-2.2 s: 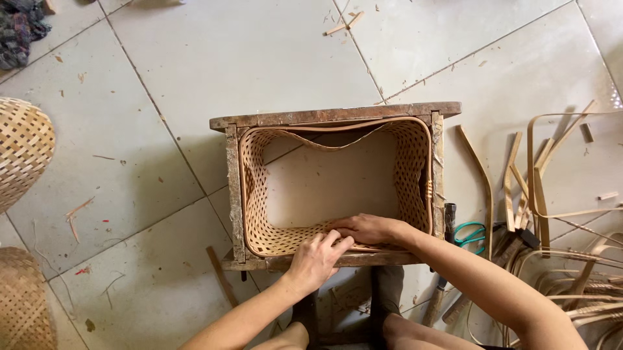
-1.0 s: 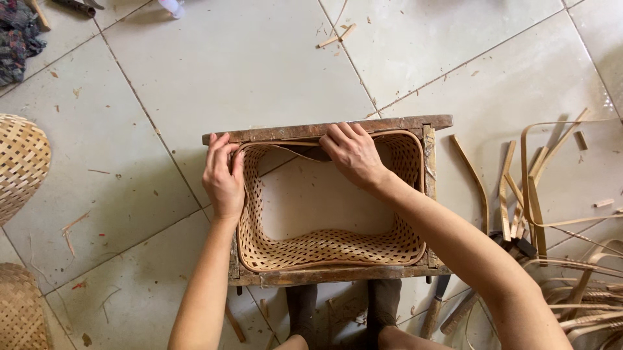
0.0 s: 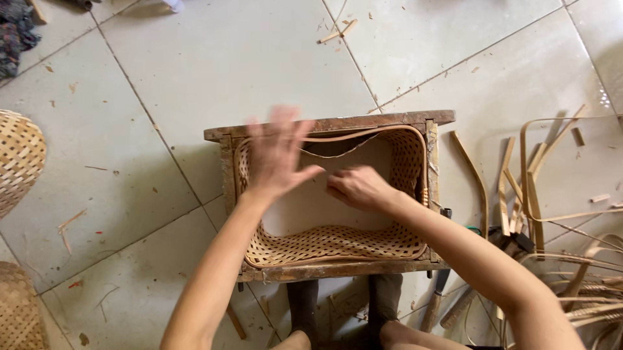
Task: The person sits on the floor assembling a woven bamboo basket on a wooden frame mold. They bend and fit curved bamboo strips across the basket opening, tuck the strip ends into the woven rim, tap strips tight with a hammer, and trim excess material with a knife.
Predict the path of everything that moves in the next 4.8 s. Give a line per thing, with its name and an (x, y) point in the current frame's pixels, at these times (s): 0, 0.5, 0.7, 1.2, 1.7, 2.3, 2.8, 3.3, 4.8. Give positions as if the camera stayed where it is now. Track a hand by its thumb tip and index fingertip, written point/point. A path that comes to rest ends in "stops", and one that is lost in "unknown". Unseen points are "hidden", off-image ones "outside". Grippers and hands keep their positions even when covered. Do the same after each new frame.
rectangular bamboo hoop: (574, 170) (574, 170) (574, 170) (574, 170) (574, 170) (574, 170) (574, 170) (574, 170) (361, 117)
left hand: (323, 168)/(304, 119) (348, 150)/(330, 109) (348, 153)/(328, 110) (343, 145)/(331, 112) (340, 139)/(329, 111) (362, 215)/(351, 176) (327, 263)/(328, 253) (329, 272)/(328, 248) (375, 210)/(387, 199)
right hand: (331, 186)/(338, 183) (319, 165)/(318, 167) (335, 154)/(342, 131) (344, 133)/(344, 122) (308, 180)/(303, 169) (320, 236)/(313, 235) (345, 263)/(343, 252) (348, 282)/(342, 254) (452, 95)/(448, 88)

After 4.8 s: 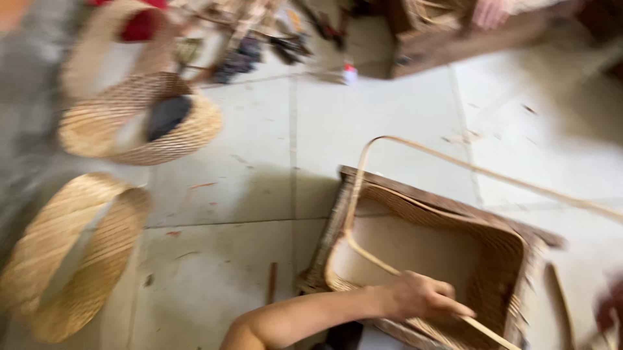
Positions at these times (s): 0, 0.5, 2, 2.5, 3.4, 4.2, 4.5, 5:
rectangular bamboo hoop: (477, 233) (441, 284) (415, 279) (409, 277) (407, 275) (404, 275) (403, 275) (416, 277)
left hand: (453, 320)/(469, 315) (432, 344)/(437, 344) (435, 265)/(447, 254) (402, 240)/(415, 231) (420, 234)/(421, 232) (337, 281)/(327, 283) (347, 304)/(364, 313) (384, 339)/(391, 333)
right hand: (571, 251)/(568, 243) (497, 253)/(494, 246) (526, 281)/(511, 256) (488, 306)/(493, 276) (426, 299)/(427, 288) (399, 306)/(399, 302) (397, 326)/(385, 321) (401, 349)/(404, 337)

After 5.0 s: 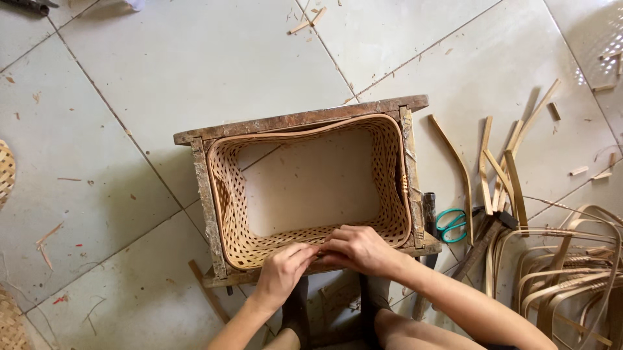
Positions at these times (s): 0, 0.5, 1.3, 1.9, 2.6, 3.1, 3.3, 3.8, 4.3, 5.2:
rectangular bamboo hoop: (310, 192) (309, 190) (309, 185) (303, 208) stops
thin rectangular bamboo hoop: hidden hidden hidden hidden hidden (580, 333) (579, 328) (620, 332) outside outside
wooden-handled hammer: (477, 255) (477, 255) (477, 255) (477, 255) (477, 255) (477, 255) (477, 255) (477, 255) (468, 266) (451, 291)
left hand: (312, 258)/(316, 249) (316, 261)/(317, 249) (228, 182)/(189, 158) (221, 169)/(183, 143) (208, 178)/(176, 150) (326, 278)/(331, 250) (321, 276)/(327, 255) (327, 275)/(337, 262) (329, 275)/(339, 262) (327, 270)/(336, 257)
right hand: (327, 259)/(326, 247) (332, 263)/(326, 249) (334, 267)/(327, 246) (330, 269)/(328, 246) (275, 264)/(262, 229) (580, 339)/(609, 338) (605, 336)/(609, 328) outside (462, 250)/(489, 241) (467, 253)/(470, 249)

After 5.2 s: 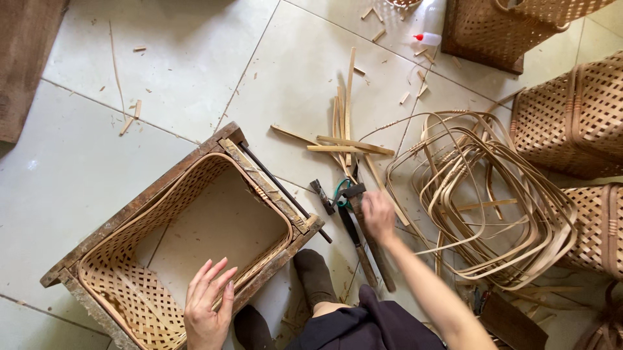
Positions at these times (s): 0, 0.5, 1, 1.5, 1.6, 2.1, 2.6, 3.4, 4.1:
thin rectangular bamboo hoop: (436, 183) (436, 183) (426, 181) (204, 174) (185, 193) (131, 232) (131, 234) (154, 230) (105, 240)
wooden-handled hammer: (368, 233) (355, 222) stops
short flat bamboo strip: (355, 145) (342, 131) (319, 149) stops
left hand: (230, 282)/(233, 268) (228, 281)/(230, 266) (226, 280)/(228, 265) (191, 271)/(189, 261) (171, 292)/(164, 282) (177, 311)/(171, 307) (194, 325)/(163, 316) (202, 329)/(175, 321) (202, 334)/(177, 326)
right hand: (362, 198)/(363, 192) (349, 158)/(352, 151) (368, 166)/(374, 164) (264, 231)/(243, 224) (251, 251)/(218, 253) (217, 283)/(193, 287) (203, 294)/(191, 295) (206, 219)/(203, 230) (217, 137)/(227, 135)

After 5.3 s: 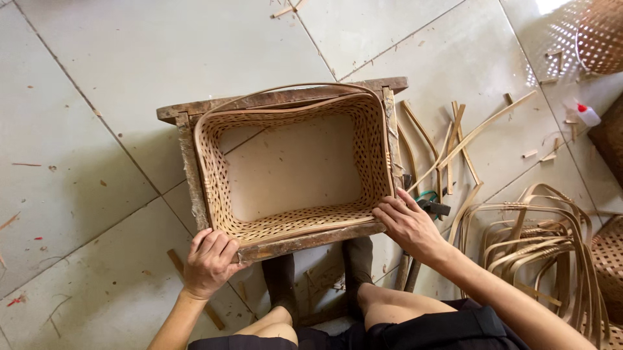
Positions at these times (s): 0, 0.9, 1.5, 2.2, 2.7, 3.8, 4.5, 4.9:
thin rectangular bamboo hoop: (295, 163) (297, 163) (295, 167) (293, 186) (297, 178) (306, 177) (307, 177) (299, 178)
left hand: (253, 261)/(235, 243) (254, 259)/(234, 242) (250, 261)/(235, 243) (264, 277)/(245, 259) (265, 278)/(249, 258) (305, 138)/(310, 122) (310, 146)/(314, 128) (304, 138)/(310, 132)
right hand: (385, 226)/(374, 207) (345, 240)/(333, 208) (391, 229)/(378, 210) (379, 245)/(377, 232) (300, 104)/(283, 88) (229, 205)/(234, 179) (216, 191)/(217, 175) (282, 226)/(275, 218)

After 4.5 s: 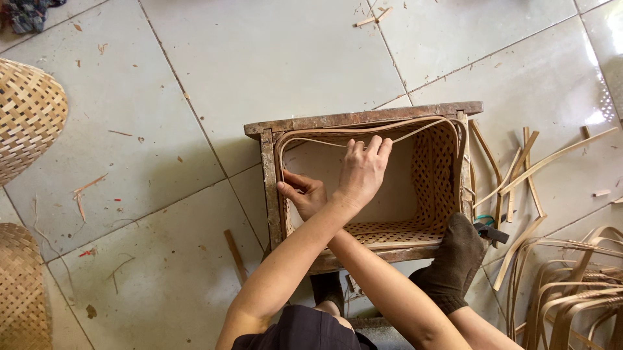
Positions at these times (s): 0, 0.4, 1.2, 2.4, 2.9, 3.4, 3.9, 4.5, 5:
thin rectangular bamboo hoop: (370, 185) (359, 185) (352, 188) (354, 191) (358, 193) (363, 190) (362, 190) (363, 188) (366, 187)
left hand: (377, 155)/(385, 138) (371, 147)/(378, 142) (371, 150)/(373, 149) (367, 146)/(362, 145) (371, 151)/(366, 123) (389, 145)/(360, 116) (390, 140)/(362, 120) (271, 166)/(256, 161) (273, 160)/(257, 156)
right hand: (282, 185)/(283, 171) (340, 229)/(333, 221) (454, 186)/(457, 180) (480, 227)/(488, 211) (429, 268)/(423, 246) (358, 254)/(365, 244) (354, 251)/(363, 243) (356, 145)/(358, 140) (358, 146)/(361, 140)

